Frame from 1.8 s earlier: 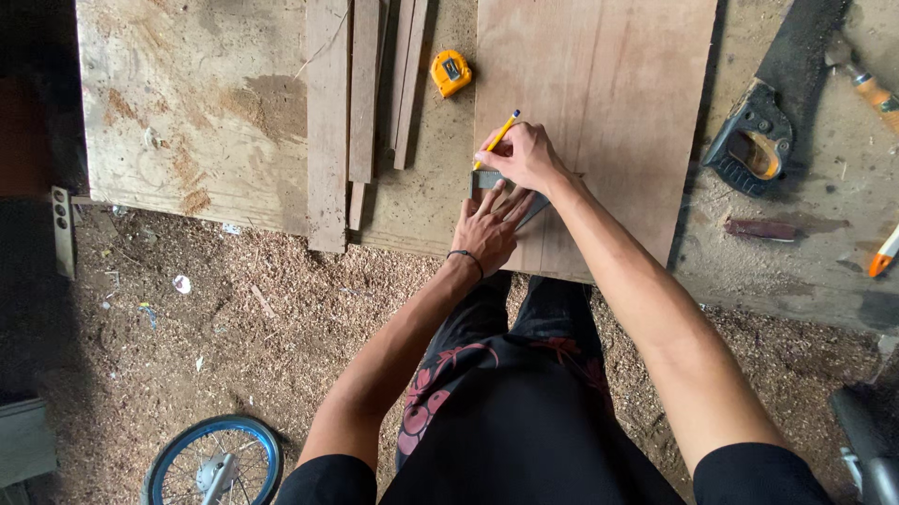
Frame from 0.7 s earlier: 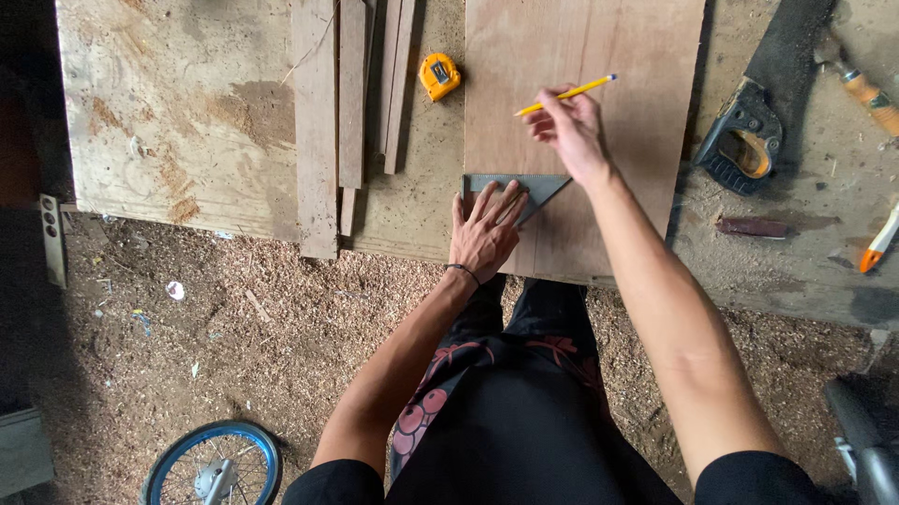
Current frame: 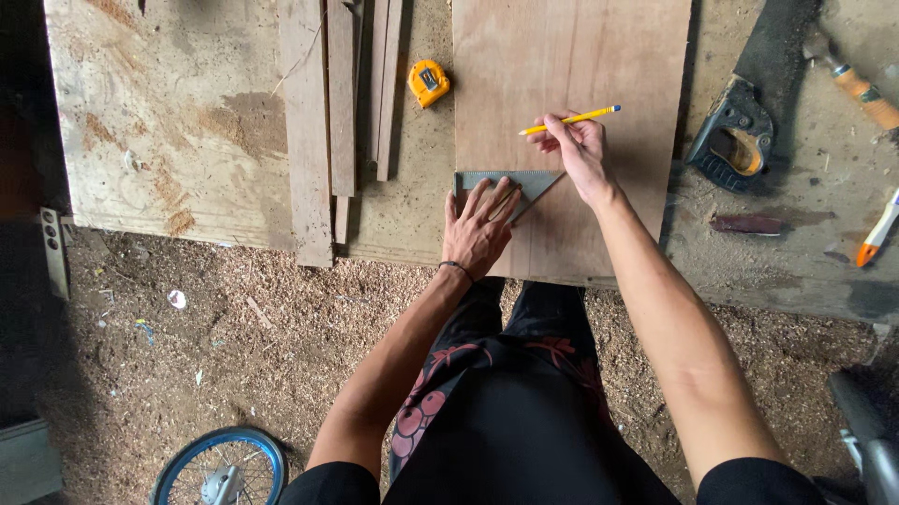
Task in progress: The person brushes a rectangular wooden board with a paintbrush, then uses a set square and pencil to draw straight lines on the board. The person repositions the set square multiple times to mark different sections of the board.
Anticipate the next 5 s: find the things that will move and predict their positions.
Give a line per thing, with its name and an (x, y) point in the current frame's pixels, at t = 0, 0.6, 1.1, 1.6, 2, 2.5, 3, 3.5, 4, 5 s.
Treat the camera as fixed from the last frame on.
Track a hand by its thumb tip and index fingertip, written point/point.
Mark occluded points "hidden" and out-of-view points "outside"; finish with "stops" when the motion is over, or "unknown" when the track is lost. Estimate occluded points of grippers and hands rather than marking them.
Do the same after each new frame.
yellow pencil: (570, 119) (488, 144) (486, 146) (494, 146) (535, 143) (566, 144) (566, 145) (568, 146) (584, 146) (587, 186)
gray metal triangular set square: (494, 198) (492, 194) (490, 195) (492, 195) (492, 193) (492, 193) (492, 194) (492, 194) (493, 203) (455, 197)
left hand: (505, 231)/(518, 190) (504, 228)/(516, 199) (503, 227)/(516, 201) (503, 228)/(517, 198) (509, 226)/(518, 183) (509, 224)/(521, 176) (509, 225)/(520, 176) (507, 224)/(520, 176) (509, 237)/(504, 177) (471, 228)/(502, 195)
right hand: (551, 117)/(538, 122) (469, 156)/(472, 155) (468, 158)/(471, 157) (474, 155)/(477, 155) (514, 154)/(516, 156) (544, 156)/(546, 156) (544, 156)/(547, 156) (545, 156)/(549, 155) (558, 150)/(559, 152) (555, 189)/(565, 189)

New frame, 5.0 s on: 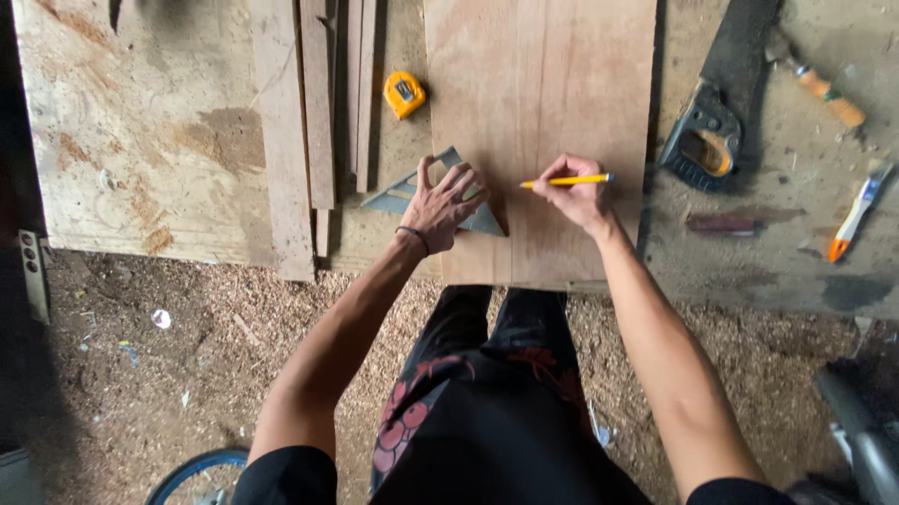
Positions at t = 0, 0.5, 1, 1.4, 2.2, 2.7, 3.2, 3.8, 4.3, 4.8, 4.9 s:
yellow pencil: (566, 181) (575, 155) (571, 159) (569, 152) (567, 146) (568, 145) (567, 149) (566, 155) (564, 156) (589, 138) (588, 134)
gray metal triangular set square: (438, 198) (417, 195) (403, 195) (399, 203) stops
left hand: (456, 228)/(484, 194) (433, 205)/(465, 171) (501, 198)/(488, 169) (503, 198)/(483, 165) (505, 199)/(485, 163) (504, 197)/(485, 164) (505, 197)/(485, 163) (508, 190)/(486, 154) (510, 191)/(487, 153) (476, 201)/(468, 200) (471, 209)/(464, 208)
right hand: (536, 185)/(545, 185) (541, 172)/(551, 168) (539, 177)/(548, 167) (535, 170)/(548, 163) (535, 158)/(549, 156) (535, 158)/(552, 158) (535, 161)/(548, 161) (533, 169)/(548, 167) (531, 169)/(549, 168) (554, 141)/(566, 171) (555, 132)/(566, 157)

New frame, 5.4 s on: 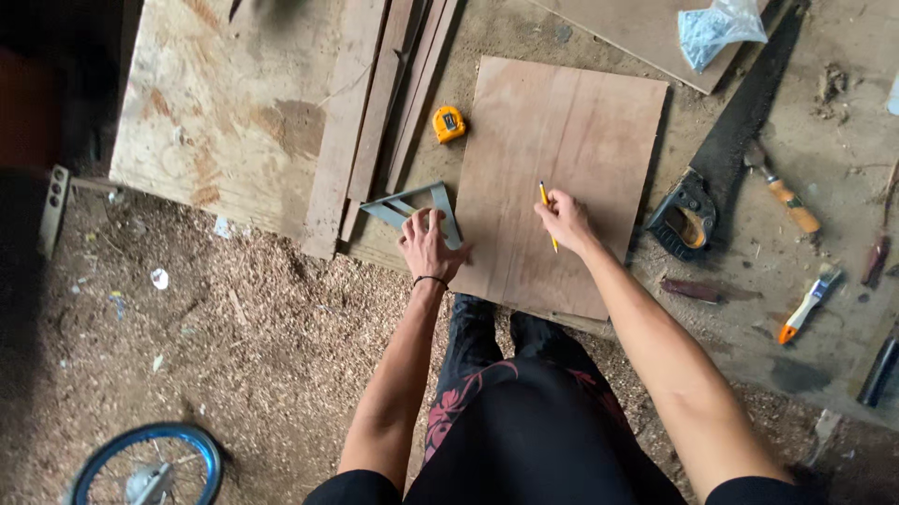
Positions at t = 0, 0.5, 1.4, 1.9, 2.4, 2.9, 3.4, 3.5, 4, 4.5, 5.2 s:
yellow pencil: (548, 216) (568, 230) (589, 237) (573, 224) (534, 242) (534, 242) hidden hidden hidden hidden hidden
rectangular plywood board: (552, 188) (552, 188) (508, 183) (481, 187) (367, 239) (324, 229) (485, 224) (506, 226) (554, 214) (571, 196) (567, 194)
hand saw with black and orange handle: (721, 151) (721, 151) (721, 151) (721, 151) (721, 151) (721, 151) (721, 151) (721, 151) (721, 151) (721, 151) (720, 128)
left hand: (469, 246)/(442, 216) (451, 232)/(440, 191) (427, 164)/(428, 176) (394, 180)/(398, 187) (287, 278)/(298, 274) (245, 262)/(260, 262) (394, 183)/(399, 174) (415, 181)/(417, 175) (466, 191)/(454, 191) (498, 199)/(478, 177) (480, 201)/(458, 184)
right hand: (536, 206)/(544, 210) (558, 230)/(566, 235) (572, 244)/(586, 241) (569, 231)/(584, 212) (465, 178)/(478, 196) (432, 176)/(442, 192) (578, 241)/(578, 249) (594, 247)/(590, 255) (619, 230)/(619, 243) (627, 230)/(650, 208) (641, 222)/(668, 198)

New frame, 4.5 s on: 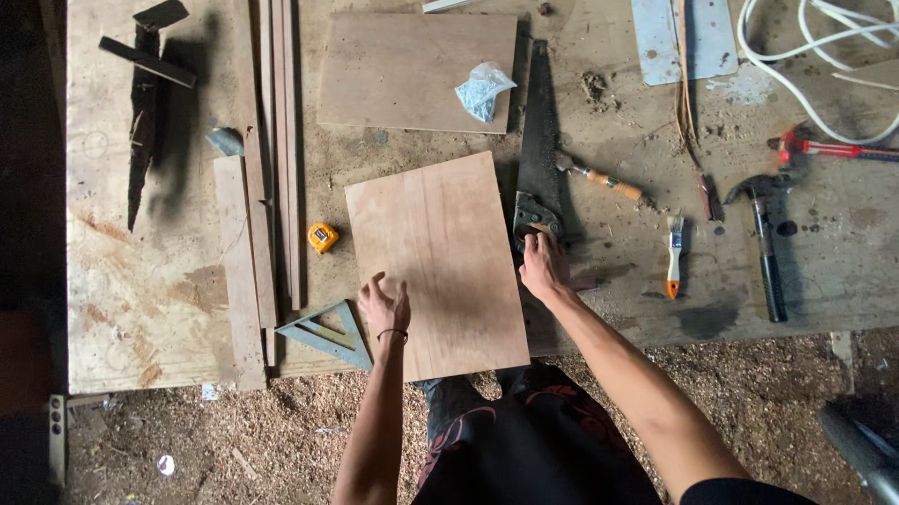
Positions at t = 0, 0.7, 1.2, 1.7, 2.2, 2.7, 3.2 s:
gray metal triangular set square: (332, 335) (332, 335) (332, 335) (363, 303) (355, 313) stops
hand saw with black and orange handle: (539, 157) (536, 162) (442, 233) (461, 223) (525, 170) (528, 164) (532, 163)
left hand: (404, 286)/(381, 275) (395, 291)/(372, 285) (381, 288)/(375, 283) (384, 313)/(343, 308) (377, 319)/(332, 310) (367, 310)/(295, 310) (374, 316)/(326, 313)
right hand: (522, 266)/(528, 241) (520, 257)/(528, 230) (484, 304)/(473, 297) (484, 302)/(496, 283) (531, 257)/(543, 242) (547, 250)/(558, 231) (520, 271)/(538, 277)

